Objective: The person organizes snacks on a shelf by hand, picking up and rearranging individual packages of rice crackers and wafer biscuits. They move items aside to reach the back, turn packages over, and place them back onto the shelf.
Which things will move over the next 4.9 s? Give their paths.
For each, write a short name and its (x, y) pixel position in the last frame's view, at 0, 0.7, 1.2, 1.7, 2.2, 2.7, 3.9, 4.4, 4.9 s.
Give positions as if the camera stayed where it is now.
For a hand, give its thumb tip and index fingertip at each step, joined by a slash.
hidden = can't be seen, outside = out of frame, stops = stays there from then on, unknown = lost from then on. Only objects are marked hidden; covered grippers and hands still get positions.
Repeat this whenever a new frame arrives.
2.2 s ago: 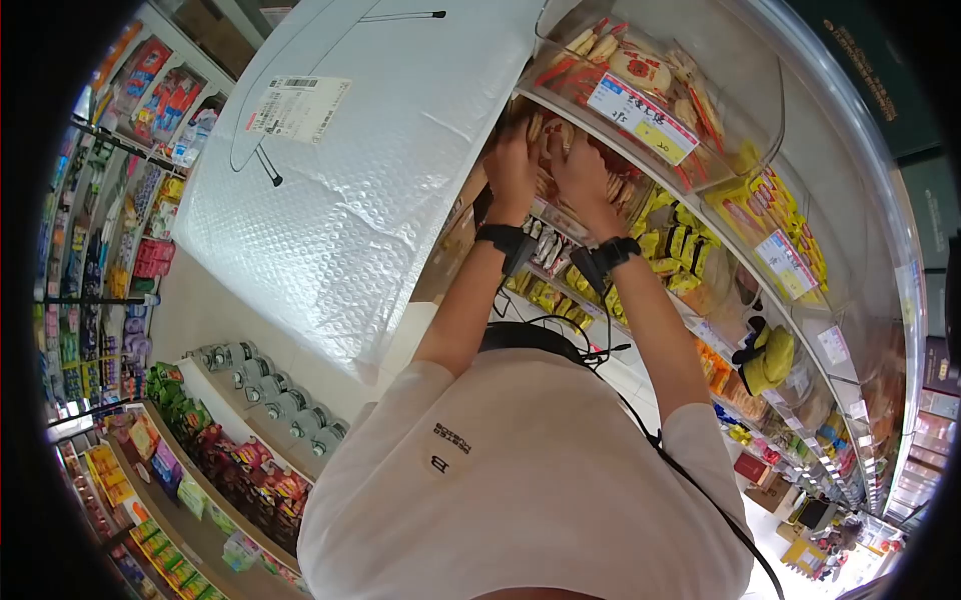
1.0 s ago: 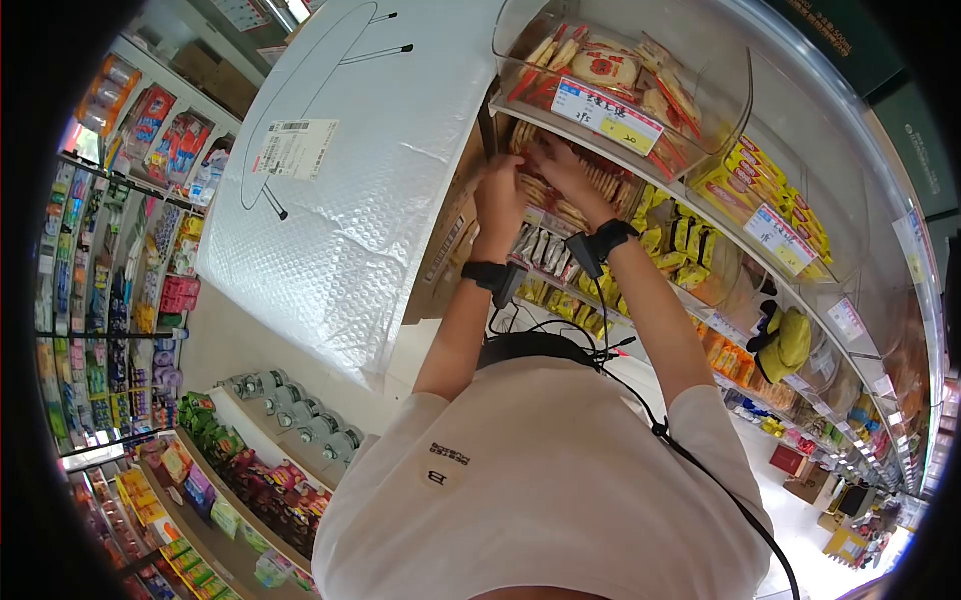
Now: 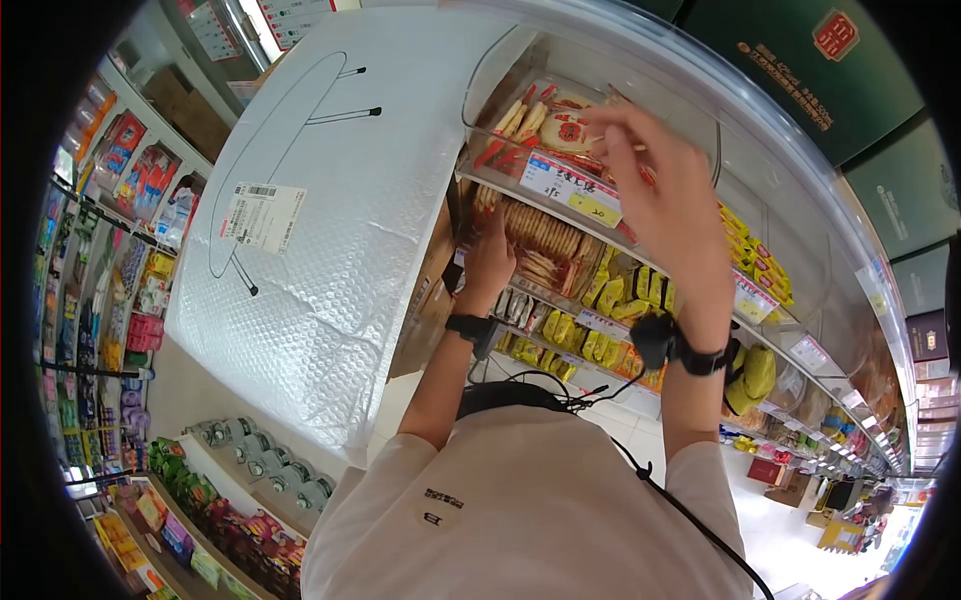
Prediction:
round rice cracker packet with red print: (568, 132) (583, 127) (550, 299) (511, 214) (502, 203) hidden hidden hidden hidden
round rice cracker packet with red print: hidden hidden hidden hidden hidden hidden (635, 223) (596, 334) (586, 302)
left hand: (506, 246)/(495, 201) (505, 248)/(494, 202) (503, 242)/(494, 200) (497, 240)/(491, 202) (516, 244)/(513, 219) (509, 244)/(503, 207) stops
right hand: (609, 135)/(597, 120) (596, 162)/(606, 110) (574, 323)/(564, 287) (511, 219)/(513, 191) (507, 222)/(514, 198) (594, 264)/(577, 244) (665, 271)/(699, 217) (606, 337)/(595, 330) (594, 326)/(588, 297)

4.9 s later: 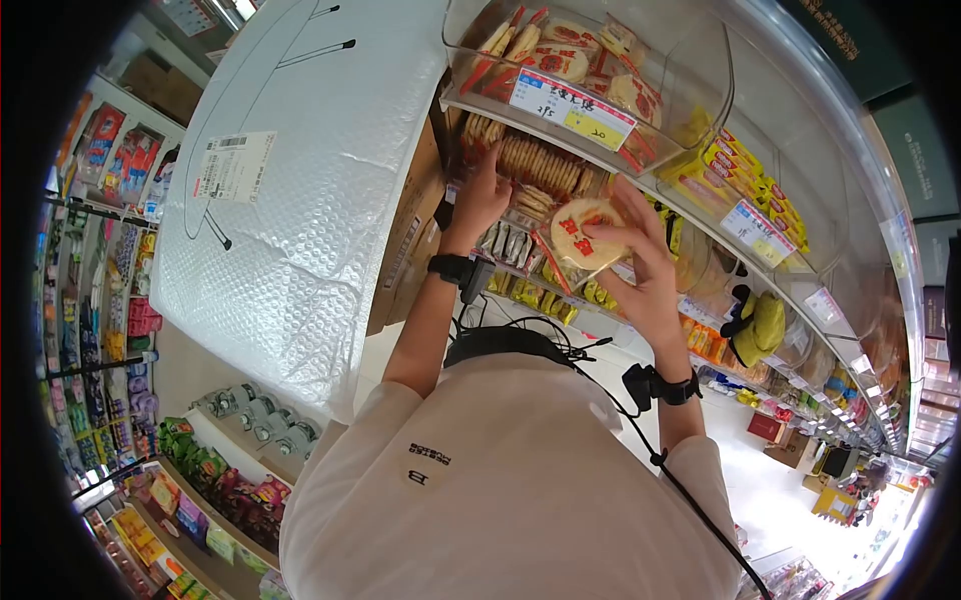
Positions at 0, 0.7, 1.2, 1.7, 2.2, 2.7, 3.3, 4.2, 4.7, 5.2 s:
round rice cracker packet with red print: (587, 234) (531, 196) (514, 142) (515, 139) (514, 142) hidden hidden hidden hidden hidden
round rice cracker packet with red print: (634, 99) (634, 99) (634, 99) (634, 99) (634, 99) (634, 99) (637, 94) (642, 87) (712, 160) (590, 212)
left hand: (505, 180)/(496, 141) (505, 182)/(497, 142) (504, 186)/(494, 140) (506, 182)/(499, 141) (509, 183)/(510, 165) (523, 184)/(517, 142) stops
right hand: (597, 261)/(590, 228) (550, 201)/(543, 183) (528, 135)/(514, 141) (504, 137)/(511, 145) (508, 138)/(514, 135) (551, 215)/(530, 200) (593, 68)/(634, 115) (600, 80)/(616, 106) (719, 219)/(752, 171) (606, 210)/(586, 204)

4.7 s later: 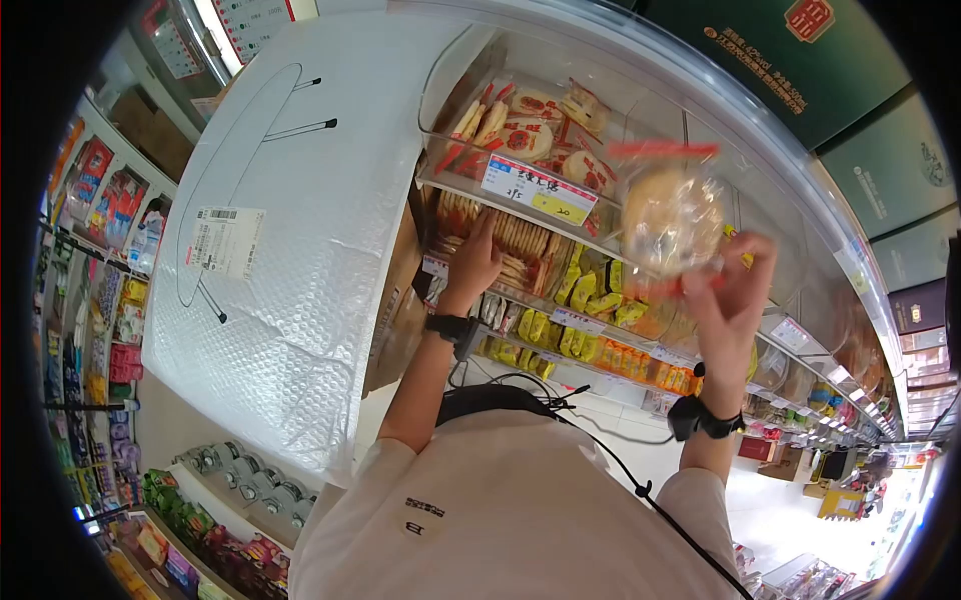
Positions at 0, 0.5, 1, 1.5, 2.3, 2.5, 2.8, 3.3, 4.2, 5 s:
round rice cracker packet with red print: (670, 219) (560, 274) (517, 228) (492, 213) hidden hidden hidden hidden hidden hidden
round rice cracker packet with red print: (584, 106) (584, 106) (584, 106) (584, 106) (584, 106) (584, 106) (584, 106) (580, 100) (595, 97) (559, 329)
left hand: (493, 250)/(490, 210) (492, 248)/(491, 211) (493, 246)/(489, 212) (490, 250)/(494, 236) (507, 259)/(494, 217) stops
right hand: (675, 282)/(704, 232) (574, 274)/(555, 268) (522, 204)/(519, 216) (484, 195)/(491, 209) (490, 325)/(478, 317) (545, 275)/(514, 249) (573, 112)/(559, 78) (525, 127)/(546, 120) (599, 191)/(590, 132) (567, 356)/(580, 307)

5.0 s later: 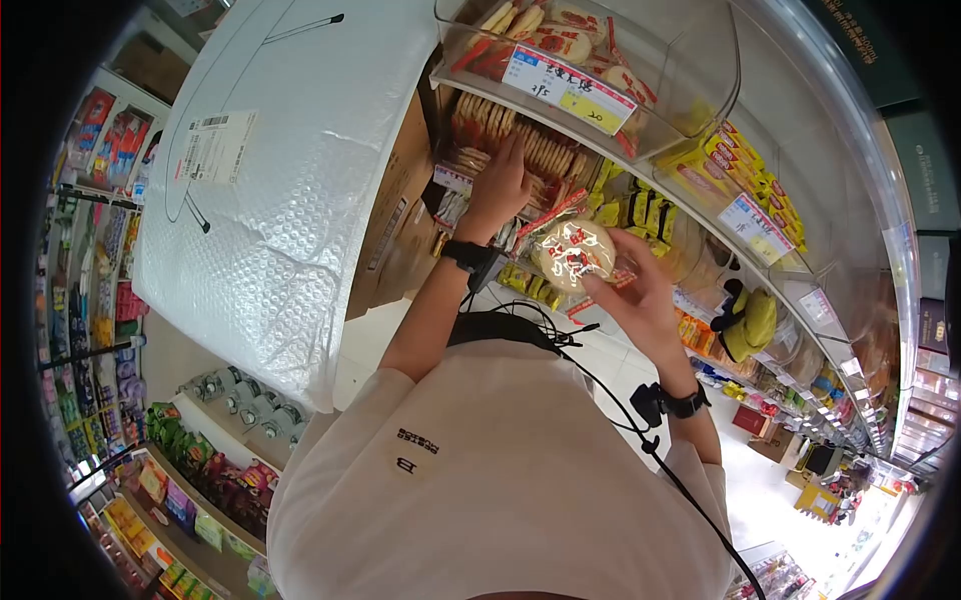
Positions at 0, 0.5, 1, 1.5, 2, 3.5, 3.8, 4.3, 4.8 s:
round rice cracker packet with red print: (577, 255) (554, 154) (527, 125) (530, 130) hidden hidden hidden hidden hidden
round rice cracker packet with red print: (622, 82) (622, 82) (622, 82) (622, 82) (622, 82) (631, 72) (653, 50) (557, 194) (547, 154)
left hand: (524, 171)/(517, 136) (522, 174)/(517, 135) (518, 175)/(522, 159) (522, 184)/(523, 176) (528, 183)/(535, 152) (526, 183)/(526, 145) stops
right hand: (585, 283)/(604, 230) (548, 167)/(573, 141) (510, 131)/(538, 109) (499, 138)/(529, 115) (511, 142)/(534, 119) (644, 97)/(625, 56) (652, 87)/(641, 0) (573, 207)/(571, 182) (549, 139)/(564, 120)

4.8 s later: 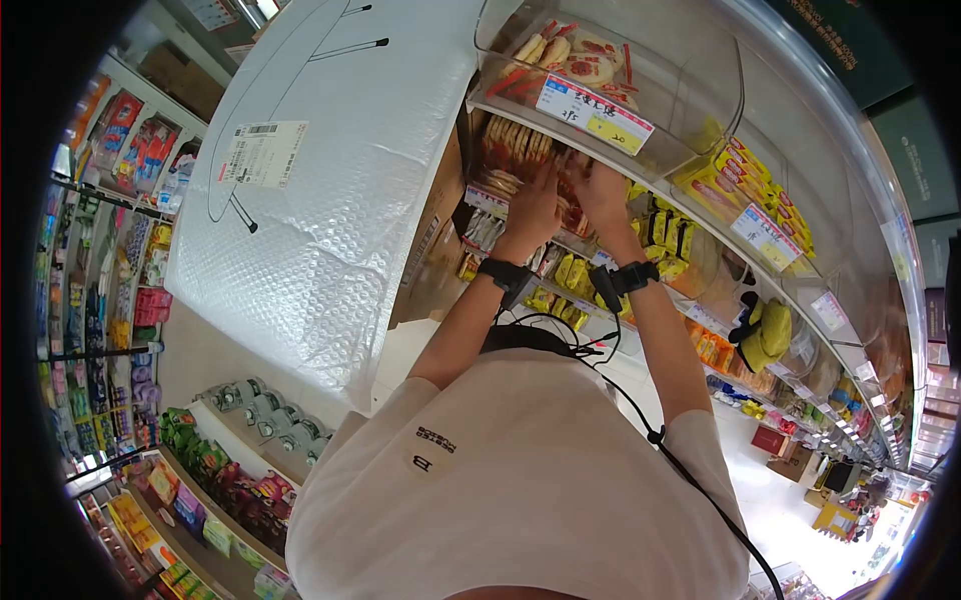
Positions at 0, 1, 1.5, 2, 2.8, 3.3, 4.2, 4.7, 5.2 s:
round rice cracker packet with red print: (572, 175) (554, 160) hidden hidden hidden hidden hidden hidden hidden
round rice cracker packet with red print: (554, 52) (554, 52) (554, 52) (554, 52) (546, 48) (628, 148) (569, 172) (567, 170) hidden
left hand: (551, 202)/(551, 165) (551, 190)/(552, 184) (566, 206)/(567, 197) (569, 220)/(569, 199) (563, 205)/(555, 172) (564, 210)/(559, 179) (567, 208)/(568, 180) (573, 215)/(573, 203) (580, 213)/(574, 174)
right hand: (573, 161)/(586, 144) (553, 142)/(562, 129) (549, 146)/(557, 138) (552, 215)/(548, 192) (560, 56)/(551, 51) (666, 202)/(658, 181) (570, 173)/(573, 162) (559, 165)/(569, 154) (554, 220)/(537, 199)

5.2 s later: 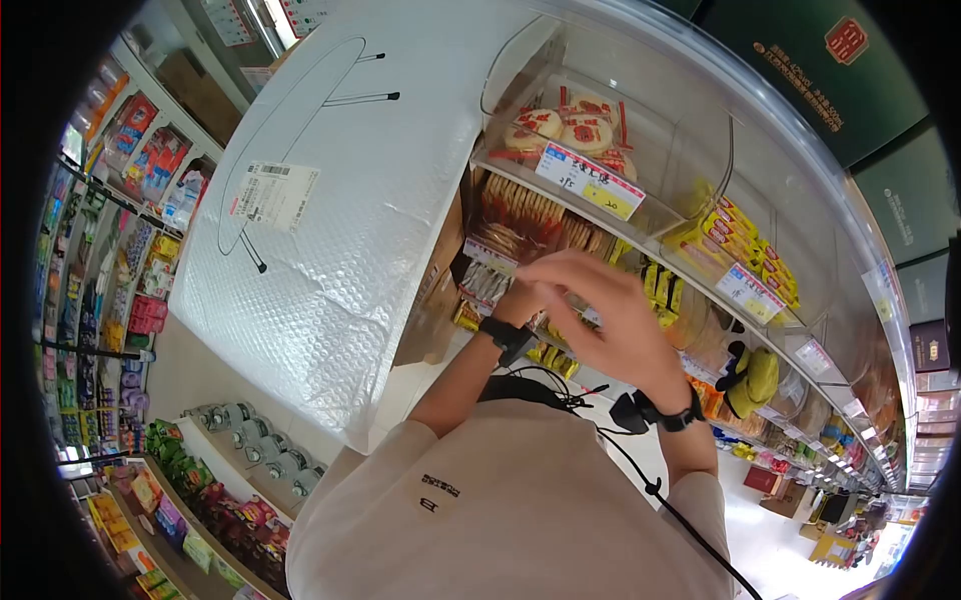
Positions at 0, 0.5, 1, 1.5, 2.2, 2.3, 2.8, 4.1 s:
round rice cracker packet with red print: (535, 127) (534, 129) (550, 101) (593, 257) (577, 230) (574, 223) (570, 221) hidden
left hand: (573, 269)/(569, 232) (568, 267)/(562, 230) (564, 268)/(561, 231) (570, 272)/(571, 235) (569, 271)/(572, 239) (568, 271)/(572, 243) (560, 271)/(558, 266) (575, 268)/(575, 232)
right hand: (547, 287)/(532, 268) (543, 108)/(558, 118) (549, 95)/(559, 94) (608, 299)/(611, 275) (573, 238)/(582, 221) (570, 224)/(580, 212) (563, 221)/(575, 203) (588, 139)/(592, 117)

